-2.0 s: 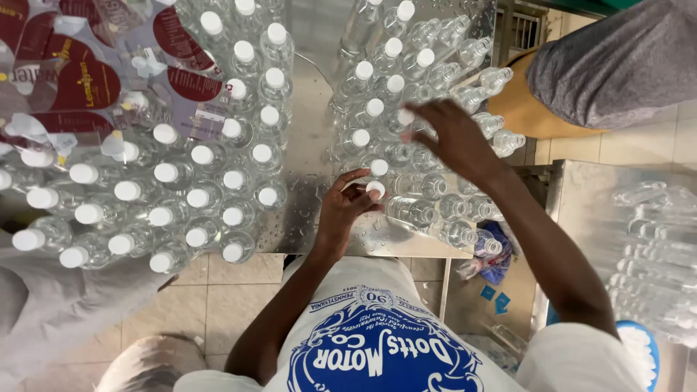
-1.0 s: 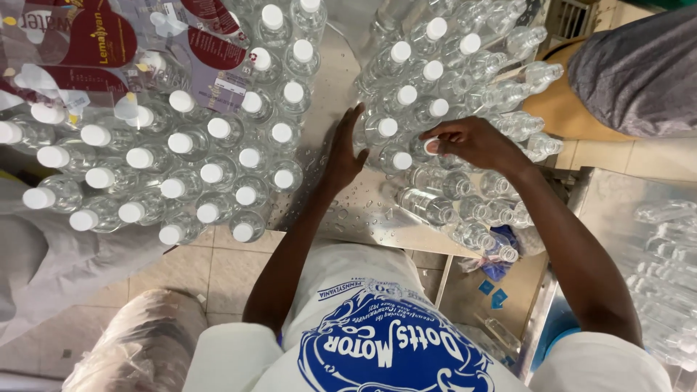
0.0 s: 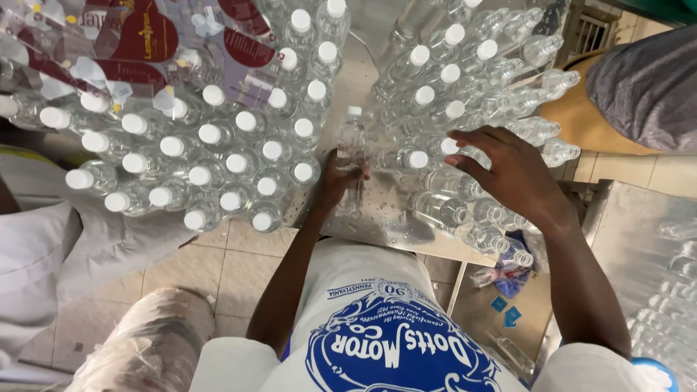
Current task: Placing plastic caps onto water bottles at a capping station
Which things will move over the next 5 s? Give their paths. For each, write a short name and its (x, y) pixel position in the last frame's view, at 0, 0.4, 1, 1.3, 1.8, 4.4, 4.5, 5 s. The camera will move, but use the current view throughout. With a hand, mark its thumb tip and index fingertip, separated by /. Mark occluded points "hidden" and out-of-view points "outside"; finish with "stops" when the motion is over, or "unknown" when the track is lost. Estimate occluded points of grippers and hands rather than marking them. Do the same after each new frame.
clear water bottle with white cap: (352, 152) (357, 157) (368, 206) (398, 185) (379, 217) hidden hidden hidden
left hand: (363, 169)/(351, 149) (373, 181)/(360, 150) (375, 230)/(380, 179) (372, 205)/(390, 166) (375, 256)/(386, 188) (345, 179)/(340, 159) (346, 180)/(340, 162) (351, 185)/(354, 170)
right hand: (450, 160)/(447, 136) (395, 127)/(385, 111) (407, 171)/(418, 157) (436, 155)/(472, 179) (438, 212)/(416, 184) unknown

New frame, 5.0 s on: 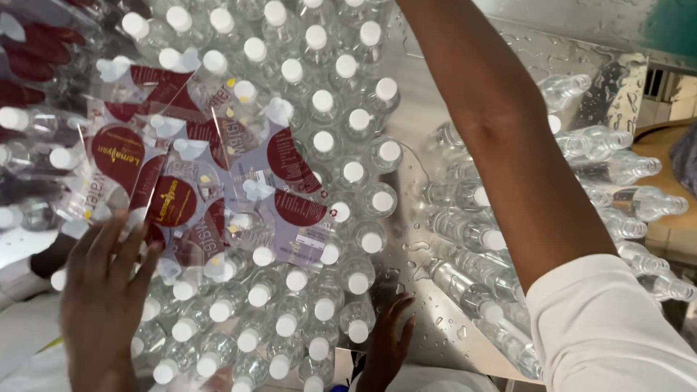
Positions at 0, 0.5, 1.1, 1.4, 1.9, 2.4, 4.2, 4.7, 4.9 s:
clear water bottle with white cap: (452, 196) (452, 196) (432, 224) (443, 298) (420, 267) (455, 317) (501, 54) (420, 23) (396, 38)
left hand: (411, 317)/(413, 297) (418, 324)/(422, 305) (443, 322)/(434, 291) (462, 331)/(415, 269) (443, 314)/(414, 274) (465, 388)/(439, 308) (441, 354)/(422, 315) (431, 360)/(417, 325) (430, 354)/(420, 322)

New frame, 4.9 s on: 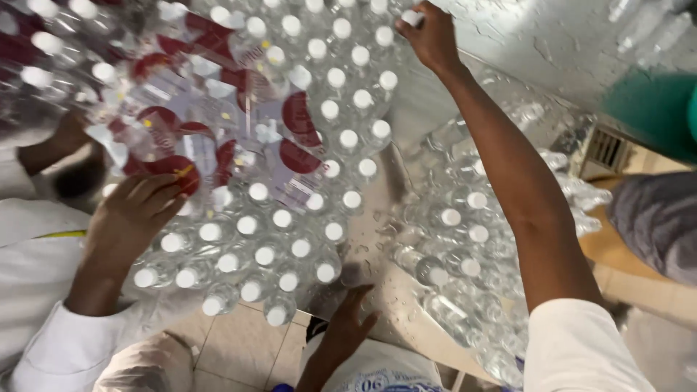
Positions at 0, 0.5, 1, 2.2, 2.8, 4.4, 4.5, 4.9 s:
clear water bottle with white cap: (447, 138) (447, 138) (417, 182) (406, 293) (397, 388) hidden hidden hidden
clear water bottle with white cap: (427, 216) (427, 216) (427, 216) (427, 216) (427, 216) (427, 216) (427, 216) (415, 227)
left hand: (378, 312)/(373, 286) (389, 314)/(392, 291) (399, 319)/(398, 287) (404, 322)/(404, 283) outside/(404, 384) (394, 275)/(386, 240) (390, 264)/(387, 232) (400, 257)/(391, 223)
right hand: (395, 22)/(407, 16) (462, 174)/(470, 164) (432, 155)/(443, 141) (434, 263)/(428, 244) outside/(443, 357) unknown

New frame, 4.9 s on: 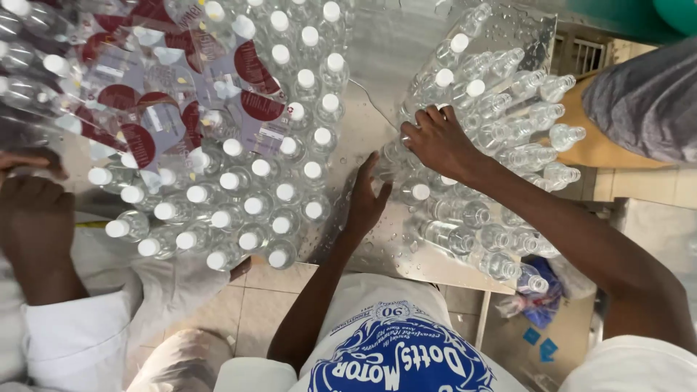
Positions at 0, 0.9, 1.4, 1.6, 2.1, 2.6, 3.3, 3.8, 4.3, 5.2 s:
clear water bottle with white cap: (399, 150) (414, 214) (404, 242) (404, 245) (454, 214) (435, 104) hidden hidden hidden hidden
clear water bottle with white cap: (402, 192) (402, 192) (402, 192) (402, 192) (402, 192) (404, 194) (406, 198) (386, 180) (389, 196) (411, 277)
left hand: (390, 182)/(375, 151) (417, 236)/(412, 187) (406, 271)/(410, 205) (408, 273)/(425, 212) (448, 247)/(444, 201) (447, 161)/(409, 107) (414, 212)/(407, 174) (403, 202)/(390, 187) (400, 218)/(396, 200) (397, 304)/(414, 291)
right hand: (407, 145)/(410, 130) (442, 182)/(478, 200) (463, 227)/(446, 215) (452, 223)/(447, 204) (492, 171)/(509, 198) (447, 88)/(449, 86) (374, 88)/(374, 75) (456, 180)/(454, 164) (415, 161)/(399, 148) (453, 258)/(460, 244)

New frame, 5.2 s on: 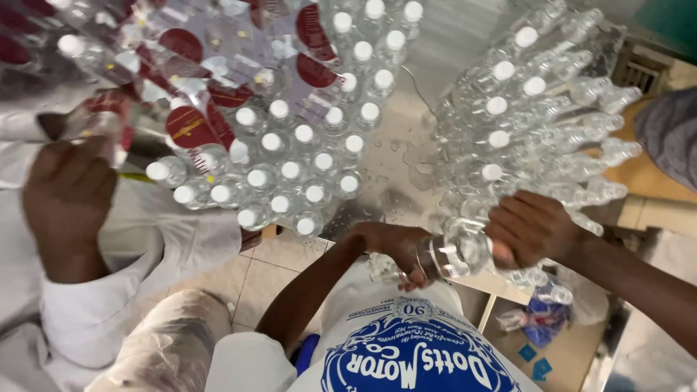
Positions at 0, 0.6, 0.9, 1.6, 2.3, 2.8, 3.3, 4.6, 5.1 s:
clear water bottle with white cap: (470, 177) (470, 177) (470, 177) (470, 177) (445, 186) (408, 174) (430, 192) (417, 209) (447, 20)
clear water bottle with white cap: (441, 258) (474, 107) outside hidden hidden hidden hidden hidden hidden
left hand: (422, 283)/(439, 274) (463, 155)/(430, 100) (431, 197)/(417, 151) (430, 202)/(426, 169) (450, 222)/(434, 173) (419, 202)/(410, 180) (428, 223)/(421, 187) (415, 212)/(423, 179) (430, 186)/(409, 133)
right hand: (493, 243)/(498, 233) (480, 81)/(482, 87) outside outside/(476, 5) (461, 182)/(463, 164) (441, 138)/(427, 127) (459, 150)/(489, 193) (462, 176)/(488, 210) outside

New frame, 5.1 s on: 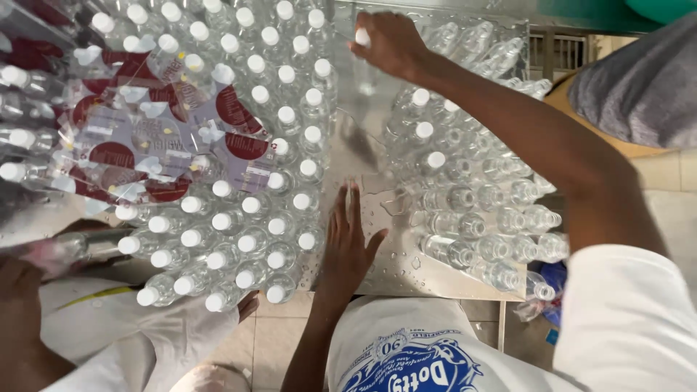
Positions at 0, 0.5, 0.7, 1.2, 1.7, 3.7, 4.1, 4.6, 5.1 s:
clear water bottle with white cap: (403, 114) (403, 114) (405, 116) (382, 192) (376, 229) hidden hidden hidden hidden
clear water bottle with white cap: (405, 142) (405, 142) (405, 142) (405, 142) (405, 142) (405, 142) (380, 182) (362, 213) (379, 225)
left hand: (389, 230)/(354, 186) (385, 244)/(368, 208) (397, 242)/(385, 207) (407, 221)/(364, 175) (397, 258)/(378, 224) (390, 246)/(360, 208) (396, 229)/(365, 194) (381, 229)/(364, 219) (392, 255)/(375, 219)
right hand: (349, 44)/(361, 31) (384, 62)/(412, 61) (402, 108)/(418, 89) (390, 173)/(386, 151) (399, 203)/(389, 187) unknown

